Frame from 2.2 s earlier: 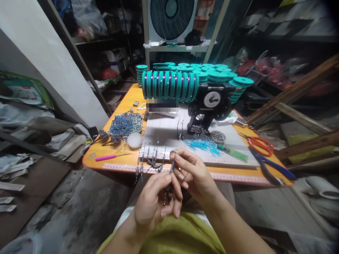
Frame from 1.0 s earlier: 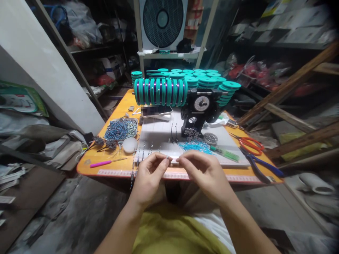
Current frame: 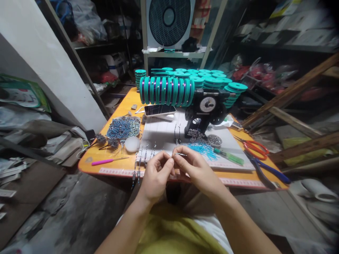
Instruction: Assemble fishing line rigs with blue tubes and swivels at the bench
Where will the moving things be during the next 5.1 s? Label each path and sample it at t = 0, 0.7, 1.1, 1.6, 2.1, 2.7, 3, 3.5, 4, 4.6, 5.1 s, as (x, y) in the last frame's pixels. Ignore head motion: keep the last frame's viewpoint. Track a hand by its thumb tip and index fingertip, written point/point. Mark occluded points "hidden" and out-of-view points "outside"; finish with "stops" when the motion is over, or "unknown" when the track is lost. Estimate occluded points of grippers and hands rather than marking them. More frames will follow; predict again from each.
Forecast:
fishing rig with dark sinker and swivel: (173, 157) (178, 162) (178, 142) (171, 173) (169, 171) (163, 166) (164, 174) (166, 172) (168, 169) stops
fishing rig with dark sinker and swivel: (175, 135) (175, 135) hidden hidden hidden (175, 131) (178, 137) (187, 150) (179, 175) (176, 200) (176, 197)
left hand: (175, 158)/(173, 167) (177, 141)/(185, 145) (181, 138)/(184, 147) (178, 147)/(183, 157) (173, 153)/(182, 157) (172, 163)/(170, 144) (171, 169)/(177, 153) (187, 158)/(193, 171) (176, 169)/(189, 186) (174, 187)/(186, 206) (175, 182)/(189, 193)
right hand: (173, 155)/(173, 158) (182, 160)/(178, 163) (184, 115)/(177, 127) (180, 112)/(187, 129) (181, 117)/(175, 129) (175, 127)/(171, 122) (180, 124)/(179, 134) (190, 130)/(183, 140) (181, 137)/(182, 152) (183, 137)/(185, 152) (184, 136)/(173, 145)

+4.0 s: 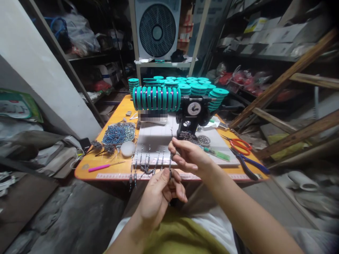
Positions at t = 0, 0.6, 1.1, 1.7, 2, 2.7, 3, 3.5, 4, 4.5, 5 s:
fishing rig with dark sinker and swivel: (171, 171) (169, 194) (169, 191) (174, 149) (168, 154) (165, 179) (165, 184) (163, 185) (165, 177) (172, 170) (170, 157)
left hand: (168, 167)/(180, 181) (167, 184)/(179, 200) (169, 179)/(181, 187) (176, 149)/(180, 159) (170, 148)/(173, 159) (170, 160)/(175, 174) (169, 164)/(176, 175) (165, 178)/(172, 189) (165, 176)/(170, 191) (167, 148)/(174, 143) (173, 146)/(178, 155)
right hand: (172, 138)/(173, 151) (173, 139)/(175, 151) (173, 137)/(165, 146) (174, 136)/(165, 141) (173, 123)/(180, 138) (172, 122)/(181, 138) (171, 123)/(178, 138) (165, 164)/(162, 168) (165, 163)/(165, 170) (173, 166)/(173, 173) (173, 122)/(176, 135)

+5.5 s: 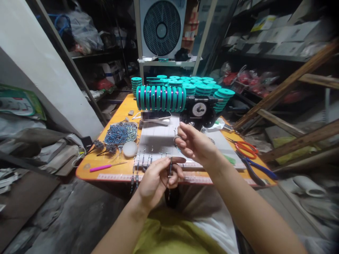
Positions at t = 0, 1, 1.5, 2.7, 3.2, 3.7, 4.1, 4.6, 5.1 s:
fishing rig with dark sinker and swivel: (170, 173) (171, 167) (172, 167) (174, 160) (172, 175) (171, 170) (172, 167) (170, 171) (168, 172)
left hand: (174, 159)/(184, 162) (175, 164)/(177, 179) (176, 166)/(180, 181) (180, 140)/(182, 148) (177, 151)/(182, 162) (172, 155)/(173, 158) (175, 157)/(170, 159) (171, 159)/(174, 157) (166, 170)/(175, 160)
right hand: (179, 123)/(182, 138) (171, 160)/(173, 165) (173, 162)/(173, 165) (181, 120)/(178, 131) (179, 118)/(186, 133) (174, 149)/(168, 153) (173, 150)/(174, 156) (188, 130)/(182, 128) (174, 134)/(173, 137)

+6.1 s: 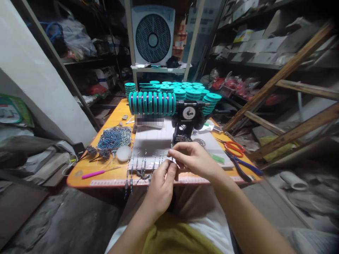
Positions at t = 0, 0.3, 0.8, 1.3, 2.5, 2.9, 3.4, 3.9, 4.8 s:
fishing rig with dark sinker and swivel: (172, 157) (172, 173) (168, 191) (165, 207) (174, 156) (167, 164) (167, 199) (163, 200) (163, 200)
left hand: (176, 164)/(180, 175) (171, 170)/(180, 186) (165, 183)/(176, 202) (163, 199)/(172, 222) (177, 155)/(180, 165) (171, 156)/(173, 168) (170, 171)/(176, 182) (167, 182)/(178, 187) (165, 188)/(173, 205)
right hand: (169, 149)/(169, 157) (173, 145)/(164, 156) (171, 148)/(171, 159) (172, 148)/(171, 159) (173, 146)/(165, 148) (173, 128)/(180, 144) (174, 129)/(181, 144) (173, 136)/(166, 146) (165, 176)/(165, 182)

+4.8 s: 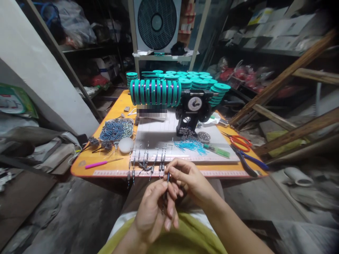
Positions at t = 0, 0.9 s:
fishing rig with dark sinker and swivel: (166, 193) (175, 151)
left hand: (167, 180)/(175, 197) (179, 142)/(181, 150)
right hand: (168, 168)/(168, 174) (177, 121)/(177, 133)

